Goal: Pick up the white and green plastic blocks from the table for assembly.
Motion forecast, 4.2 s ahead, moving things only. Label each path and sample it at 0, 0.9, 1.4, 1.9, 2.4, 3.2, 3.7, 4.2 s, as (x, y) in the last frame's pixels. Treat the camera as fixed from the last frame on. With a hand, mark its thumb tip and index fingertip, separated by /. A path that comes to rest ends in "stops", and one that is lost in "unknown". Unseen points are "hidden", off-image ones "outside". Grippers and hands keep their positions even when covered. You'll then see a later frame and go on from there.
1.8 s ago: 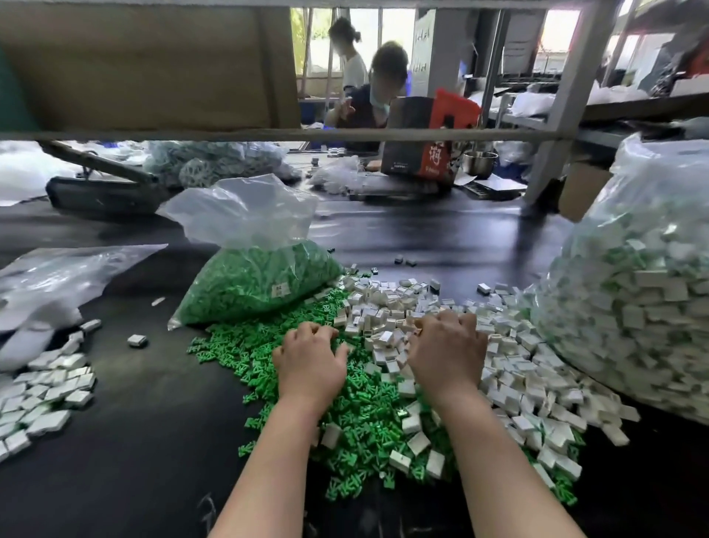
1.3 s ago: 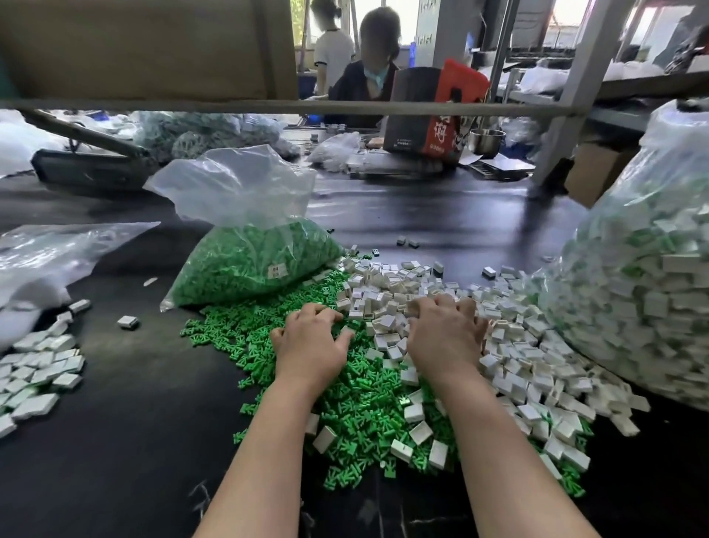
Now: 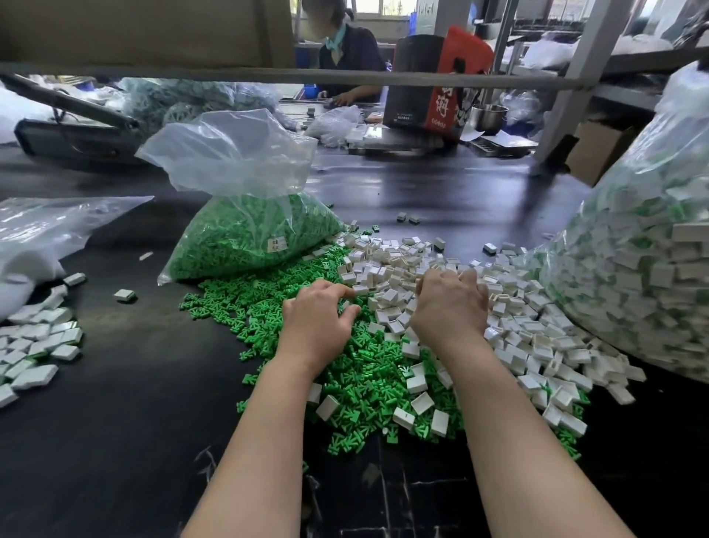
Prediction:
small white plastic block: hidden (363, 277) (331, 275) (343, 275) (351, 276) (352, 272) (351, 272) (352, 278)
small green plastic clip: hidden hidden hidden (349, 302) (364, 276) (371, 272) (362, 272) (357, 281)
left hand: (357, 299)/(357, 287) (359, 279)/(360, 270) (330, 273)/(333, 268) (345, 274)/(337, 270) (363, 284)/(349, 276) (356, 280)/(351, 270) stops
right hand: (434, 301)/(428, 288) (354, 286)/(370, 269) (342, 328)/(337, 321) (348, 303)/(350, 298) (368, 275)/(369, 268) (376, 269)/(371, 260) (366, 270)/(366, 265) (356, 282)/(358, 278)

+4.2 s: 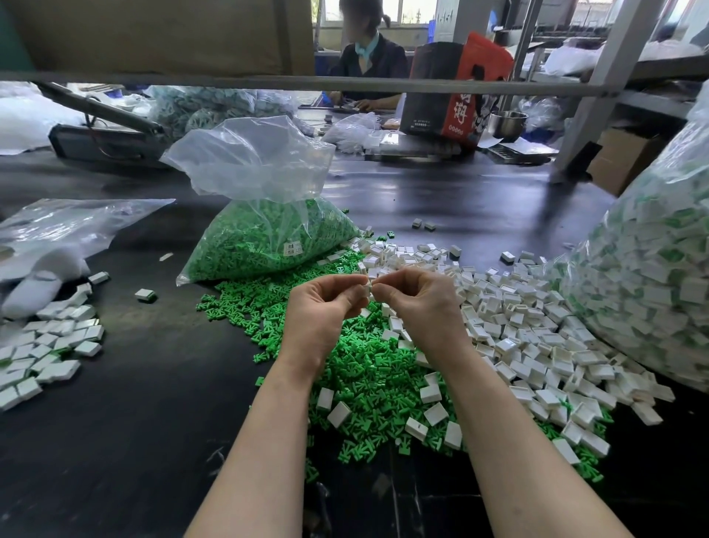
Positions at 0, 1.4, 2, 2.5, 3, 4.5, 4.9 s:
small white plastic block: (367, 284) (372, 296) (371, 300) (366, 294) (367, 291) (372, 301) (356, 293)
small green plastic clip: (371, 287) (374, 301) (374, 305) (370, 296) (371, 295) (374, 305) hidden
left hand: (365, 288)/(369, 279) (369, 302)/(375, 295) (369, 307)/(374, 300) (363, 296)/(369, 288) (363, 293)/(369, 284) (369, 307)/(377, 299) (357, 299)/(357, 289)
right hand: (371, 288)/(372, 285) (373, 302)/(375, 307) (371, 306)/(374, 311) (370, 297)/(369, 301) (371, 298)/(372, 302) (373, 307)/(374, 313) (383, 308)/(387, 307)

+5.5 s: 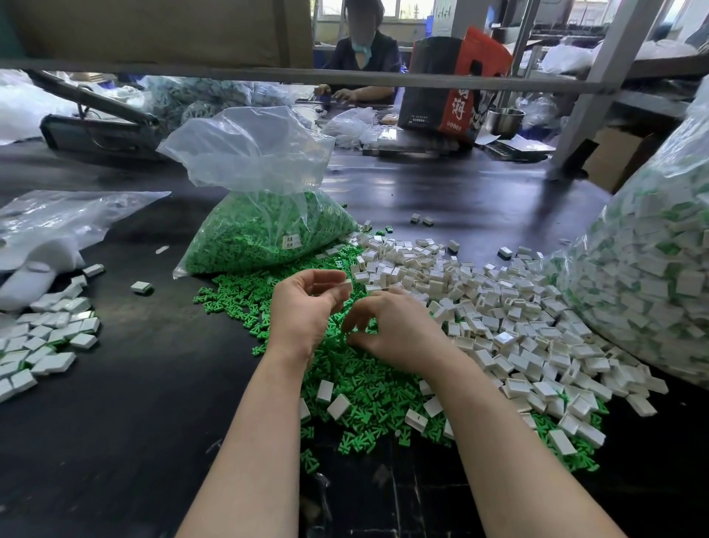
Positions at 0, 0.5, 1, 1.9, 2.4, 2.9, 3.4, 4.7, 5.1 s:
small white plastic block: (347, 282) (358, 274) (363, 271) (366, 274) (366, 276) stops
left hand: (352, 285)/(347, 277) (361, 278)/(353, 270) (365, 277)/(359, 269) (368, 279)/(364, 272) (369, 282)/(366, 275) stops
right hand: (341, 333)/(339, 325) (374, 284)/(376, 266) (384, 278)/(376, 263) (385, 274)/(386, 272) (378, 277)/(381, 275) (376, 283)/(379, 291) (378, 286)/(379, 293) (384, 284)/(385, 277) (379, 286)/(383, 279)

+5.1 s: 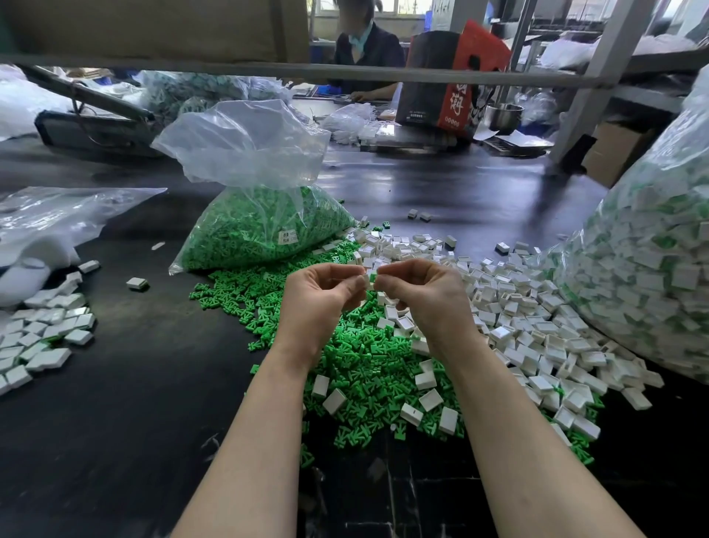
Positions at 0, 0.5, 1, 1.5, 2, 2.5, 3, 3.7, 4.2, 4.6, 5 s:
left hand: (366, 280)/(365, 274) (367, 275)/(364, 267) (364, 276)/(374, 298) (373, 274)/(390, 294) (373, 277)/(384, 300) (371, 275)/(390, 291) (369, 273)/(384, 296) (371, 277)/(380, 300) (371, 281)/(385, 303) (372, 282)/(380, 305) (377, 278)/(385, 274)
right hand: (375, 281)/(379, 274) (378, 281)/(377, 285) (380, 277)/(381, 301) (382, 274)/(374, 293) (382, 275)/(375, 294) (380, 274)/(369, 288) (382, 271)/(376, 288) (379, 278)/(371, 293) (380, 279)/(373, 298) (378, 281)/(377, 301) (384, 270)/(381, 294)

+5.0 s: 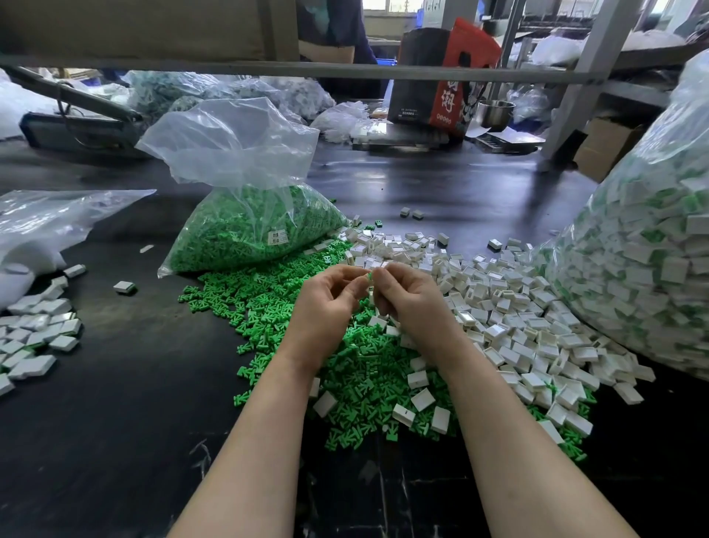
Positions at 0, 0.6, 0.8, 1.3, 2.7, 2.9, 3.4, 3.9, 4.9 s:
small green plastic clip: (371, 277) (384, 277) (383, 279) (385, 270) (377, 267) (379, 270) (383, 277) hidden hidden
left hand: (367, 278)/(375, 273) (379, 282)/(381, 271) (378, 281)/(382, 272) (379, 277)/(385, 278) (371, 276)/(373, 262) (374, 278)/(376, 264) (378, 278)/(384, 273) (371, 283)/(379, 282) (379, 287)/(383, 286)
right hand: (374, 270)/(371, 293) (388, 248)/(365, 302) (386, 255)/(354, 288) (392, 251)/(366, 294) (383, 255)/(356, 287) (383, 257)/(356, 290) (384, 263)/(350, 288) (373, 273)/(349, 290) (375, 278)/(352, 290)

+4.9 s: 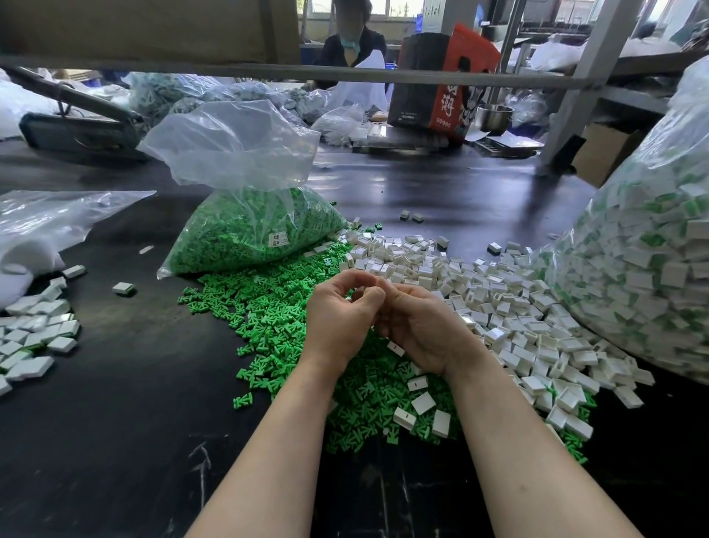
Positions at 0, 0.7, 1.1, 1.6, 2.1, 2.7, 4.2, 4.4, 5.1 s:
left hand: (380, 289)/(384, 288) (382, 292)/(386, 287) (381, 292)/(391, 288) (374, 286)/(384, 282) (380, 279)/(385, 273) (381, 279)/(387, 274) stops
right hand: (376, 280)/(353, 292) (377, 282)/(354, 293) (374, 283)/(357, 299) (379, 280)/(355, 287) (384, 276)/(368, 291) (384, 268)/(364, 292) (373, 283)/(352, 289) stops

